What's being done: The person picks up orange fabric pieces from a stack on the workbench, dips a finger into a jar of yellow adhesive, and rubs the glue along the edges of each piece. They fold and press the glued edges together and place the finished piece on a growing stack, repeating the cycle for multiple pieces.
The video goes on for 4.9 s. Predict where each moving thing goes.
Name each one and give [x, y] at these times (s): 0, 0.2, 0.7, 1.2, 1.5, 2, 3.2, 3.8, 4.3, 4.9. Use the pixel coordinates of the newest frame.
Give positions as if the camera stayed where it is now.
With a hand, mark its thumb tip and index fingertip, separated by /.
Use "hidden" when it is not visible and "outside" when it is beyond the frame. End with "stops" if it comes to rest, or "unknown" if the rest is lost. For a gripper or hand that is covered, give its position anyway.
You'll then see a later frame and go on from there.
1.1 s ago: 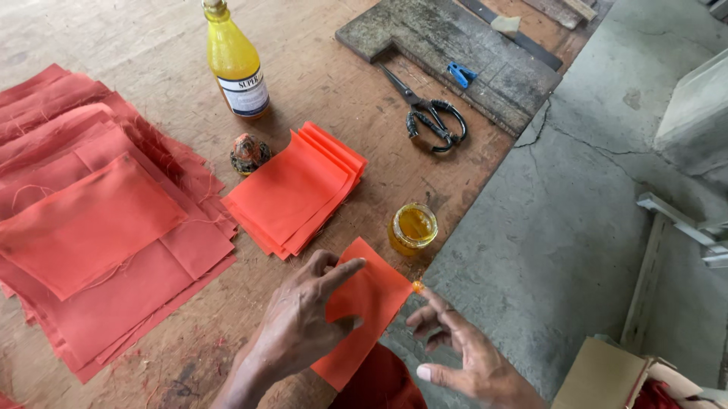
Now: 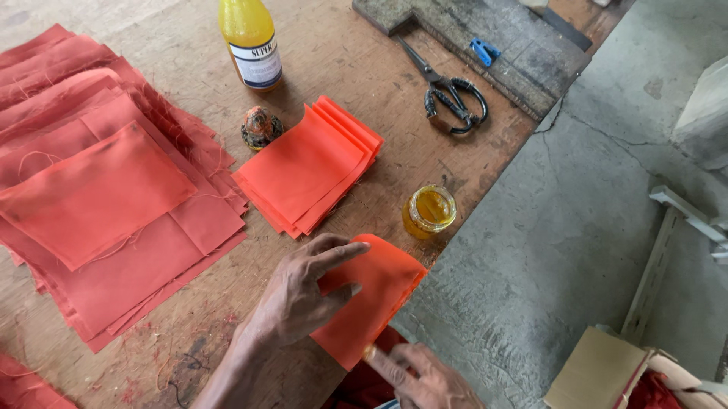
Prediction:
orange fabric piece: [364, 300] [366, 302] [364, 298] [361, 296] [360, 302] [369, 339] [358, 282] stops
left hand: [353, 292]/[364, 244] [346, 292]/[359, 249] [359, 276]/[355, 209] [364, 242]/[377, 237] [372, 259]/[379, 255] [369, 320]/[363, 320] [336, 286]/[332, 230] [335, 284]/[337, 228] stops
right hand: [394, 382]/[366, 347] [409, 369]/[382, 333] [398, 393]/[369, 352] [399, 392]/[353, 364] [450, 329]/[420, 292] [479, 296]/[473, 246] [490, 248]/[489, 219] [417, 358]/[422, 280] [408, 374]/[391, 309] [420, 366]/[394, 324]

